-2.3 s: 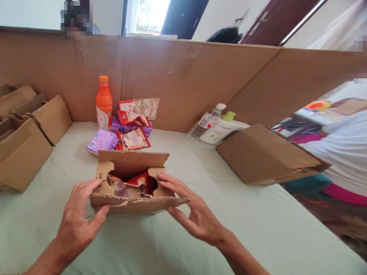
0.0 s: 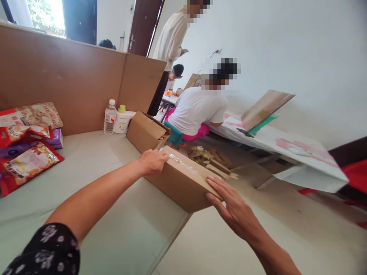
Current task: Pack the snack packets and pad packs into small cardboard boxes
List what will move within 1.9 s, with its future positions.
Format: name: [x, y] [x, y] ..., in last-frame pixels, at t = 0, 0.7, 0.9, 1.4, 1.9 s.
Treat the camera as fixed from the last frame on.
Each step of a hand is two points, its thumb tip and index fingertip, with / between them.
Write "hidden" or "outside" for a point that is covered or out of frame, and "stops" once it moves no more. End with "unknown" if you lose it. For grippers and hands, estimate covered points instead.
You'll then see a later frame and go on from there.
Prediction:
small cardboard box with clear tape: [185, 180] [180, 166] [172, 171] [128, 195] [128, 195]
left hand: [167, 169]/[166, 161] [132, 193]/[146, 182] [76, 228]/[88, 206] outside unknown
right hand: [210, 194]/[204, 179] [196, 176]/[195, 167] unknown

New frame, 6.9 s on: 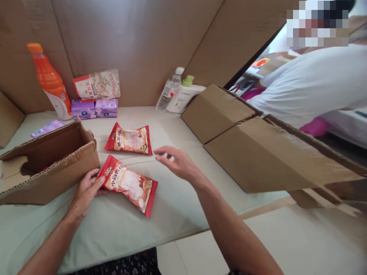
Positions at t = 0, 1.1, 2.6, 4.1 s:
red nut snack packet: [130, 140] [147, 164] [146, 161] [137, 147]
left hand: [108, 178]/[101, 173] [139, 131]/[136, 127] [112, 185]/[113, 181] [116, 176]/[113, 176]
right hand: [152, 157]/[148, 154] [162, 161]/[157, 160] [156, 158]/[154, 157] [146, 142]/[144, 144]

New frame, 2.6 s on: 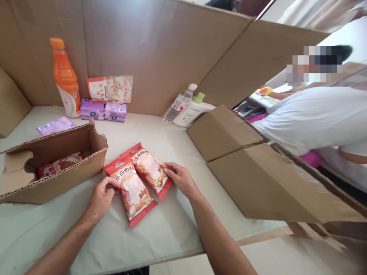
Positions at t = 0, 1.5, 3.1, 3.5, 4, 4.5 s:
small cardboard box with taped flaps: [56, 164] [56, 164] [88, 200] [87, 208] [88, 205] [87, 200]
red nut snack packet: [151, 170] [143, 154] [131, 147] stops
red almond snack packet: [131, 190] [131, 189] hidden [87, 192] [84, 197] [82, 203]
left hand: [115, 190]/[116, 187] [120, 182]/[117, 181] [41, 252]/[67, 243] [40, 256]/[60, 248] [49, 252]/[67, 246] [25, 235]/[21, 220]
right hand: [161, 168]/[158, 166] [153, 150]/[150, 152] [144, 173]/[137, 178] [119, 192]/[116, 202] [105, 189]/[106, 199] [150, 205]/[141, 182]

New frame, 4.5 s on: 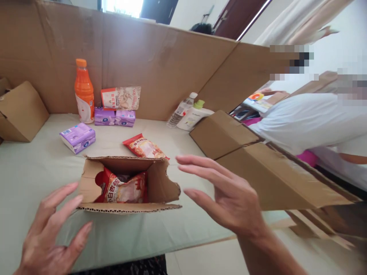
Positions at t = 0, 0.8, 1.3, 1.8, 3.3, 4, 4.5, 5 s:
small cardboard box with taped flaps: [127, 186] [124, 186] [102, 188] [210, 216] [203, 139] stops
small plain cardboard box: [22, 112] [22, 112] [22, 112] [22, 112] [22, 112] [22, 112] [66, 140] [134, 182]
left hand: [80, 214]/[84, 198] [90, 190]/[94, 170] unknown
right hand: [183, 186]/[173, 169] [158, 214]/[149, 172] [138, 214]/[131, 175] [242, 249]/[244, 217] [177, 185]/[175, 174] [129, 160]/[132, 148] [130, 158]/[132, 148] [151, 164]/[149, 153]

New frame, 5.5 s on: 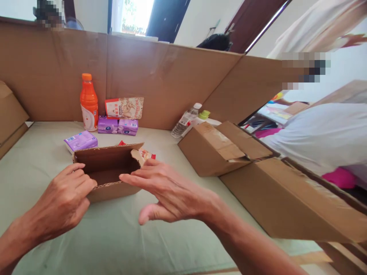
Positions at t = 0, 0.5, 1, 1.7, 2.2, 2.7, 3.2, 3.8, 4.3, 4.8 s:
small plain cardboard box: [109, 173] [109, 174] [108, 176] [98, 184] [100, 181] [101, 176] [105, 177] [104, 179] [94, 176] [193, 199]
red nut snack packet: [144, 155] [144, 155] [136, 154] [90, 171] [87, 178] [100, 176] [100, 176] hidden hidden hidden
right hand: [139, 229]/[120, 184] [161, 174]/[144, 170] [138, 154]/[139, 152] [120, 170]/[120, 174] [108, 174]/[107, 178] [130, 189]/[128, 168] [133, 183]/[134, 154] [133, 171]/[125, 161] [124, 192]/[122, 160] [214, 228]/[213, 196]

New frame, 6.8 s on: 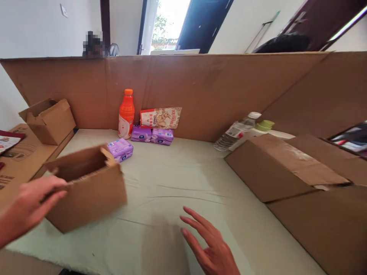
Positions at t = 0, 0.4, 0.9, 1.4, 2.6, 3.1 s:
small cardboard box with notched flaps: [86, 187] [162, 183] [161, 180] [161, 176] [151, 169] [151, 169]
beige and orange snack pouch: [161, 117] [161, 117] [161, 114] [191, 127] [196, 230] [205, 234]
left hand: [63, 192]/[66, 189] [149, 190]/[151, 198] unknown
right hand: [185, 231]/[179, 219] [227, 204]/[204, 195] [179, 108]/[177, 110] [206, 119]/[204, 127] [210, 205]/[223, 209] [245, 245]/[248, 233]

